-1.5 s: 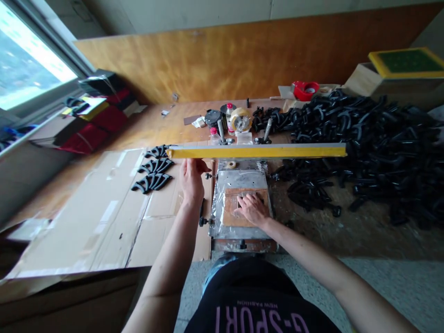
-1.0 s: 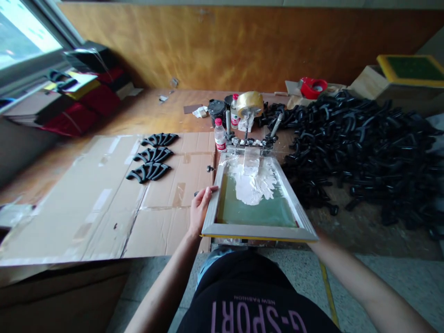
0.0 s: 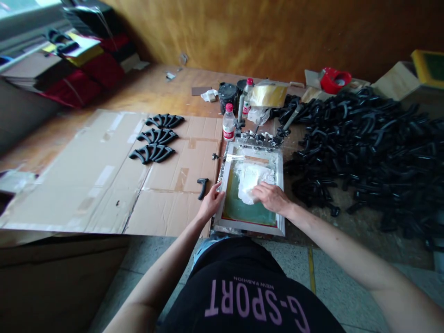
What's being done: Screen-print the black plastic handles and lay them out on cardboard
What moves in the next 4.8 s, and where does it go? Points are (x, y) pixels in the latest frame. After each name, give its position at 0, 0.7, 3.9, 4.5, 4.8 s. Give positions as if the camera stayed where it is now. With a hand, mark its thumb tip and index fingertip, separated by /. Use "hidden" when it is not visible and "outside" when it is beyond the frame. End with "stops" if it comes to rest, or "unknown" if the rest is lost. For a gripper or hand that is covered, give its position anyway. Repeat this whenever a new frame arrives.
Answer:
aluminium screen-printing frame with yellow edge: (250, 189) (262, 185) (266, 180) (252, 188) (251, 189)
clear ink-smeared squeegee: (255, 191) (265, 150) (265, 150) (254, 188) (253, 192)
left hand: (223, 192)/(221, 184) (218, 173)/(225, 174) (216, 165)/(225, 169) (225, 192)/(222, 182) (224, 191)/(222, 183)
right hand: (258, 192)/(255, 195) (284, 145)/(287, 134) (299, 172)/(297, 166) (260, 189)/(255, 190) (261, 193)/(254, 195)

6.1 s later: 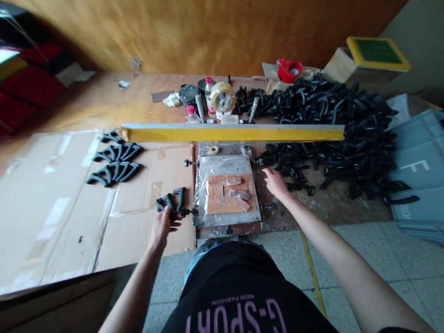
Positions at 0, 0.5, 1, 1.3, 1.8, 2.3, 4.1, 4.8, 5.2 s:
aluminium screen-printing frame with yellow edge: (231, 132) (231, 132) (231, 185) (229, 188) (228, 188) (233, 178) (233, 185) (229, 188) (229, 189)
clear ink-smeared squeegee: (230, 119) (230, 119) (230, 119) (226, 165) (229, 192) (224, 148) (224, 148) (232, 196) (227, 184)
black plastic handle: (163, 205) (134, 219) stops
black plastic handle: hidden (249, 184) hidden hidden hidden hidden (140, 219) stops
left hand: (174, 207)/(179, 214) (170, 174)/(174, 178) (183, 190)/(193, 186) (200, 201)/(196, 191) (200, 201)/(198, 194) (168, 175)/(187, 176) (179, 185)/(193, 181) (201, 203)/(198, 195) (201, 202)/(196, 193)
right hand: (263, 182)/(258, 177) (250, 180)/(254, 178) unknown

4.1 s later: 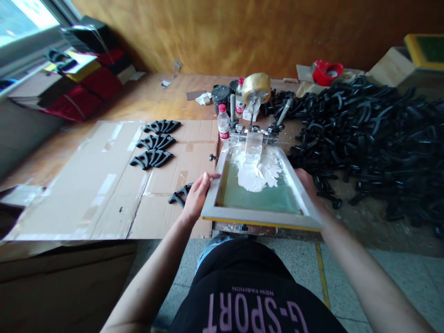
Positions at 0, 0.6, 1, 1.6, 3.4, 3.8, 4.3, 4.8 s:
aluminium screen-printing frame with yellow edge: (258, 182) (250, 186) (250, 186) (275, 135) (253, 185) (250, 186) (250, 186) (274, 146)
clear ink-smeared squeegee: (254, 147) (257, 192) (254, 180) (257, 117) (257, 117) (250, 187) (254, 193) (256, 128)
black plastic handle: hidden hidden hidden (253, 185) (170, 204) stops
left hand: (210, 174)/(220, 173) (223, 195)/(219, 188) (223, 194)/(218, 185) (207, 146)/(220, 142) (216, 189)/(219, 183) (223, 198)/(219, 189) (222, 196)/(219, 188) (195, 136)/(213, 136)
right hand: (286, 169)/(280, 162) (259, 193)/(255, 197) (251, 186)/(246, 182) (259, 187)/(262, 187) (284, 174)/(283, 171) (259, 187)/(252, 188) (255, 194)/(249, 193) (279, 158)/(278, 162)

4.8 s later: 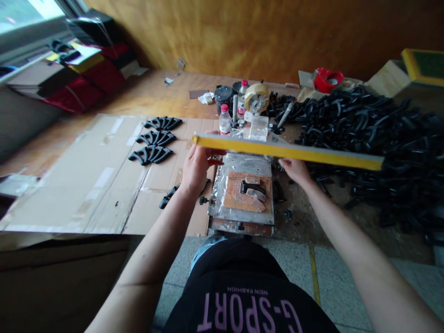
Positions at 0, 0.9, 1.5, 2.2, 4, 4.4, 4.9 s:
aluminium screen-printing frame with yellow edge: (274, 148) (287, 132) (287, 132) (287, 132) (236, 157) (246, 142) (271, 151)
black plastic handle: (193, 186) (193, 186) (193, 186) (173, 181) (160, 171) stops
black plastic handle: (185, 189) (185, 189) (185, 189) (162, 181) (153, 171) stops
black plastic handle: (171, 193) (171, 193) (171, 193) (146, 181) (145, 171) stops
black plastic handle: (164, 202) (164, 202) (164, 202) (137, 185) (138, 172) stops
black plastic handle: (253, 187) (162, 208) (162, 204) (136, 192) (129, 173) stops
black plastic handle: hidden (281, 183) (249, 184) (253, 187) stops
left hand: (199, 133)/(216, 134) (170, 203)/(177, 211) (186, 207)/(179, 199) (165, 198)/(166, 189) (202, 198)/(198, 195) (205, 182)/(204, 179) (203, 132)/(221, 141)
right hand: (278, 160)/(278, 163) (284, 187)/(280, 180) (246, 189)/(240, 187) (167, 196)/(170, 191) (291, 170)/(291, 170) (309, 173)/(307, 171) (300, 183)/(299, 179)

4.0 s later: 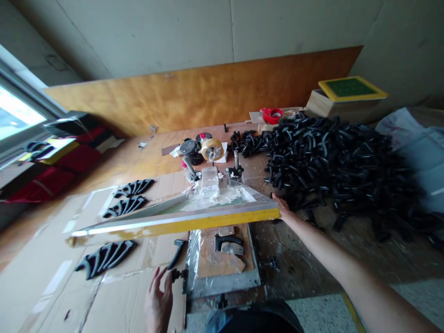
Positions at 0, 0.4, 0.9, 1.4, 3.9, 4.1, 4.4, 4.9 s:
aluminium screen-printing frame with yellow edge: (205, 209) (210, 192) (226, 202) (226, 239) (222, 205) (216, 247) (222, 241) (220, 243)
clear ink-smeared squeegee: (210, 179) (210, 179) (210, 179) (213, 220) (193, 195) (193, 195) (199, 228) (208, 263)
left hand: (170, 275)/(168, 269) (169, 254)/(170, 248) (125, 226)/(158, 219) (189, 261)/(188, 245) (127, 223)/(162, 216) (158, 252)/(176, 245) (189, 260)/(189, 245) (188, 260)/(190, 249)
right hand: (264, 205)/(265, 204) (277, 208)/(276, 205) (274, 220)/(273, 215) (216, 224)/(215, 220) (229, 241)/(224, 240) (249, 216)/(247, 219) (216, 225)/(214, 219) (223, 252)/(218, 254)

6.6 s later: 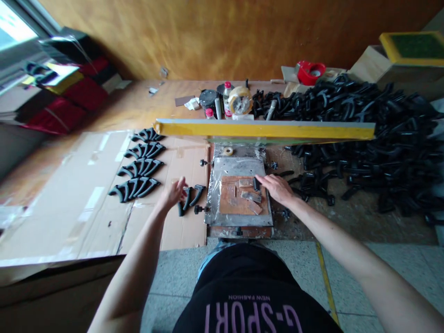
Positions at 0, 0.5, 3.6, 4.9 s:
aluminium screen-printing frame with yellow edge: (257, 130) (248, 188) (248, 189) (250, 180)
black plastic handle: (259, 182) hidden (161, 211) (161, 211)

